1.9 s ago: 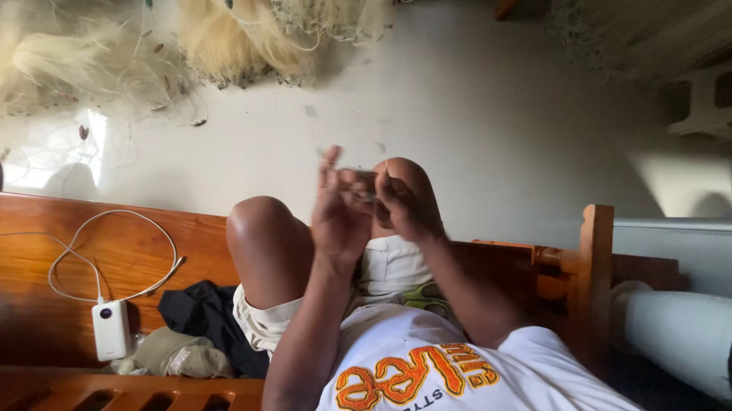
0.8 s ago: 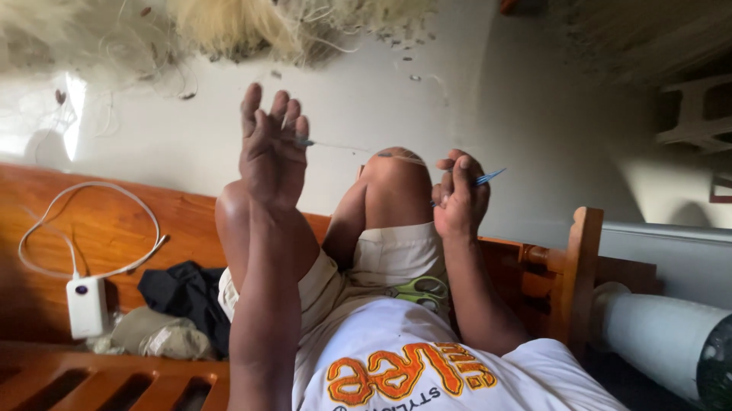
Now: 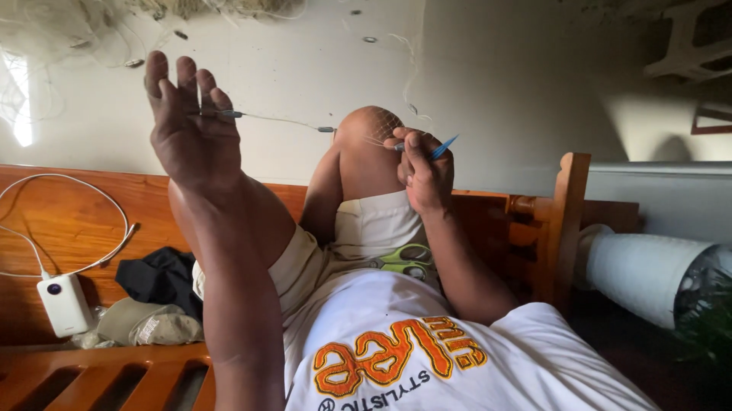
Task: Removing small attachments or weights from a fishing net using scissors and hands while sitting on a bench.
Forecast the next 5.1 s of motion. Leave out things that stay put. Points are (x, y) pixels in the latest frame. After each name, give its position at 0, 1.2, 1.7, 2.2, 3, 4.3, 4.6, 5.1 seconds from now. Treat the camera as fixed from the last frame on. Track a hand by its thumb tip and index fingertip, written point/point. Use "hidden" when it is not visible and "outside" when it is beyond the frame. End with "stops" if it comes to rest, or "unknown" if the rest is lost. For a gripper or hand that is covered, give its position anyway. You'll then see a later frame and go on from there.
fishing net with small weights: (372, 97) (404, 58) (441, 53) (457, 60) (429, 61) (480, 56) (474, 66) (453, 76)
blue netting needle: (438, 151) (471, 143) (507, 145) (528, 144) (495, 139) (543, 152) (539, 150) (497, 150)
left hand: (166, 87)/(158, 61) (396, 123)/(407, 102) (340, 86)/(348, 75) (356, 118)/(351, 106) (363, 135)/(357, 132) (358, 103)/(352, 89) (364, 119)/(353, 108) (442, 168)/(430, 158)
right hand: (411, 135)/(395, 133) (459, 126)/(432, 103) (503, 122)/(484, 113) (531, 115)/(513, 107) (504, 110)/(477, 111) (553, 122)/(530, 113) (548, 121)/(526, 114) (515, 114)/(493, 110)

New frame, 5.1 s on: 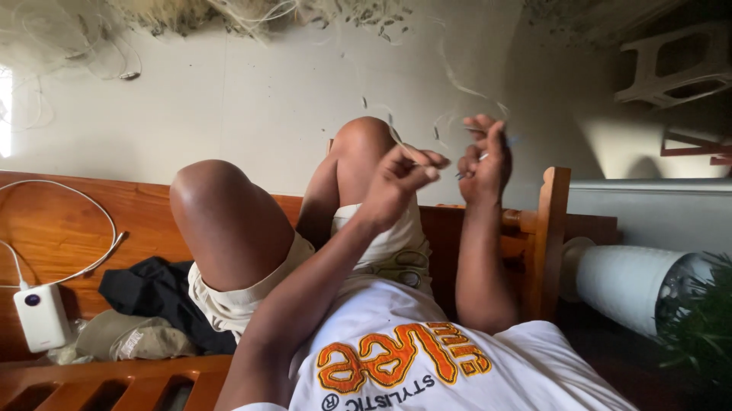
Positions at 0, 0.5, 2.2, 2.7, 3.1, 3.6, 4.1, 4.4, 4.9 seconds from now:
fishing net with small weights: (446, 86) (457, 88) (479, 99) (416, 133) (406, 142) (393, 123) (407, 89) (374, 108) (353, 146)
blue netting needle: (487, 156) (499, 163) (597, 198) (557, 213) (540, 213) (471, 192) (475, 171) (453, 167) (413, 188)
left hand: (437, 171)/(426, 161) (479, 192)/(476, 183) unknown
right hand: (504, 122)/(483, 119) (509, 146)/(475, 136) (606, 176)/(584, 151) (545, 194)/(526, 186) (517, 196)/(500, 174) (449, 170)/(433, 159) (453, 153)/(445, 143) (433, 147)/(426, 139) (386, 171)/(381, 169)

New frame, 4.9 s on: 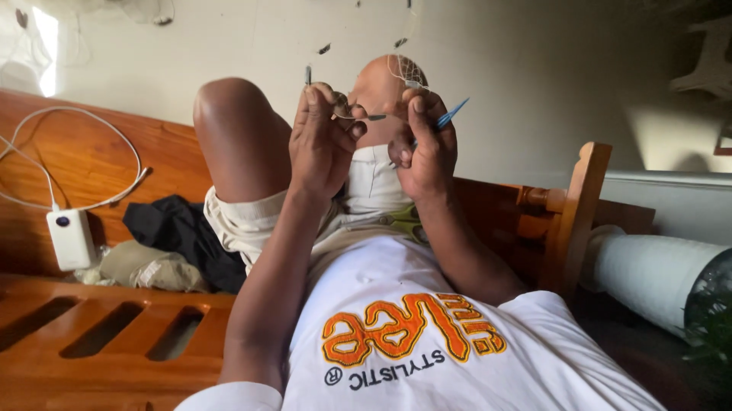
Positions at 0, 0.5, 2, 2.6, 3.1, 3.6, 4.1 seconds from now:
fishing net with small weights: (383, 69) (380, 93) (257, 62) (324, 108) (338, 137) (355, 140) (359, 135)
blue netting needle: (441, 121) (426, 150) hidden (438, 155) (421, 163) (438, 180) (449, 180)
green-handled scissors: (404, 220) (404, 220) (416, 202) (428, 119) (399, 142) (431, 150) (446, 149)
left hand: (311, 94)/(333, 101) (285, 128)/(307, 134) (204, 68)/(238, 76) (296, 124)/(316, 140) (312, 162)/(328, 178) (317, 174)/(341, 180) (321, 163)/(340, 180)
right hand: (415, 100)/(410, 99) (390, 136)/(392, 127) (427, 213)/(415, 177) (391, 148)/(407, 121) (363, 176)/(386, 138) (393, 185)/(410, 155) (396, 187)/(420, 148)

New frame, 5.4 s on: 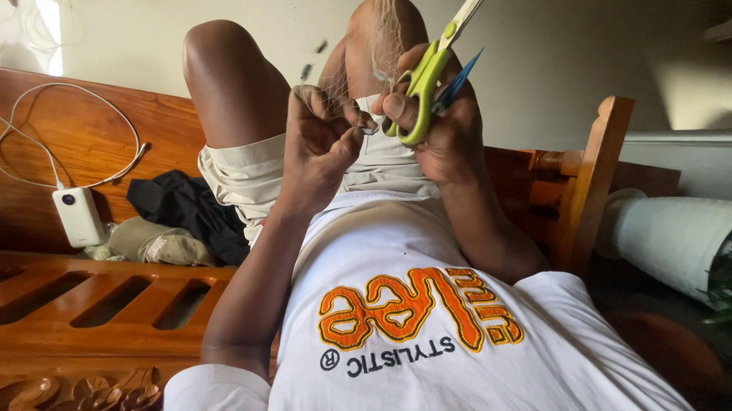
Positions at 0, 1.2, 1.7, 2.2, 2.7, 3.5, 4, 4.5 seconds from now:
fishing net with small weights: (366, 66) (380, 66) (394, 48) (393, 54) (393, 52) (388, 50) stops
blue netting needle: (451, 90) (474, 112) (486, 107) (487, 111) (485, 114) (484, 109) (487, 113) (489, 121)
green-handled scissors: (437, 57) (478, 75) (491, 70) (492, 76) (493, 75) (493, 67) (500, 74) (500, 86)
left hand: (358, 131)/(322, 118) (376, 144)/(348, 128) (380, 121)/(385, 75) (378, 114)/(380, 123) (384, 106)/(385, 110) (376, 113)/(373, 113) (391, 126)/(365, 112) (392, 128)/(370, 123)
right hand: (387, 103)/(404, 65) (421, 105)/(441, 79) (426, 103)/(453, 74) (432, 103)/(455, 80) (429, 104)/(454, 79) (422, 93)/(452, 69) (426, 96)/(459, 72) (430, 103)/(462, 80)

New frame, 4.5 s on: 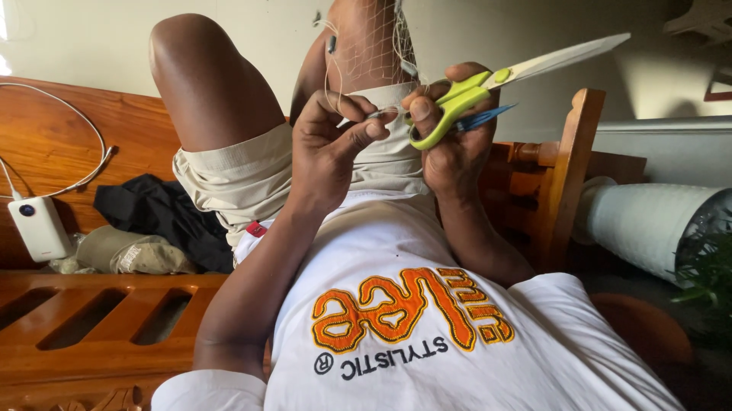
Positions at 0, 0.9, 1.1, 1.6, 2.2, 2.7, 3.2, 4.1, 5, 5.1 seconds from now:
fishing net with small weights: (372, 51) (370, 50) (361, 45) (360, 33) (346, 36) (350, 35) (355, 38) (361, 40) (368, 48) (369, 48)
blue netting needle: (478, 119) (471, 118) (479, 118) (456, 173) (451, 167) (454, 166) (454, 165) (461, 105) stops
green-handled scissors: (488, 83) (479, 84) (482, 71) (419, 163) (407, 156) (408, 155) (412, 153) (452, 55) (474, 61) (470, 60)
left hand: (380, 127)/(357, 122) (375, 125)/(348, 117) (371, 114)/(351, 110) (361, 82)/(332, 99) (353, 88)/(333, 106) (355, 93)/(335, 113) (351, 95)/(335, 113) (374, 113)/(329, 107) (358, 114)/(333, 100) (353, 111)/(334, 97)
right hand: (418, 102)/(450, 77) (411, 98)/(446, 75) (423, 106)/(444, 72) (415, 203)/(396, 168) (413, 202)/(394, 181) (415, 199)/(388, 170) (411, 192)/(393, 165) (407, 101)/(418, 67) (398, 90)/(433, 56) (392, 90)/(430, 57)

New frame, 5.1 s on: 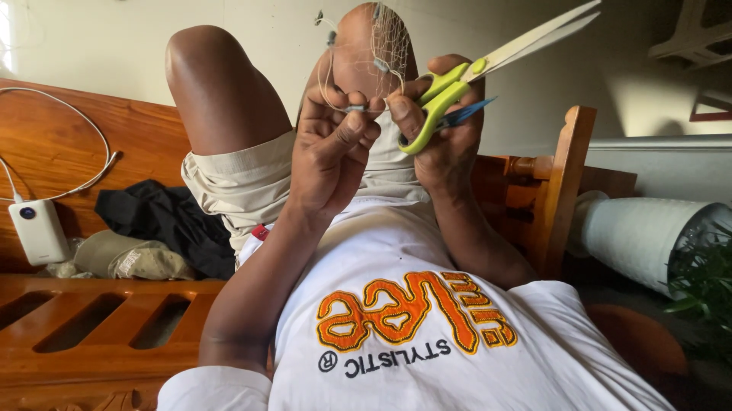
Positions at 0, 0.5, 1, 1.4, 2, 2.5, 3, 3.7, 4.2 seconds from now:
fishing net with small weights: (375, 62) (373, 65) (361, 58) (363, 51) (364, 44) (365, 49) (365, 52) (364, 54) (374, 59)
blue netting needle: (461, 114) (459, 120) (458, 178) (461, 192) (477, 167) (483, 166) (473, 175) (495, 179) (465, 127)
green-handled scissors: (469, 74) (463, 80) (426, 164) (426, 176) (438, 135) (442, 135) (427, 155) (460, 162) (452, 79)
left hand: (359, 119)/(341, 106) (348, 127)/(338, 117) (357, 127)/(337, 112) (354, 123)/(331, 115) (352, 106)/(343, 108) (355, 112)/(357, 118) (357, 114)/(345, 119) (354, 118)/(338, 117) (356, 127)/(344, 125)
right hand: (396, 100)/(432, 71) (391, 108)/(425, 74) (418, 218)/(399, 167) (435, 225)/(401, 193) (444, 165)/(443, 103) (471, 162)/(445, 104) (418, 179)/(423, 134) (438, 198)/(442, 137) (410, 113)/(414, 77)

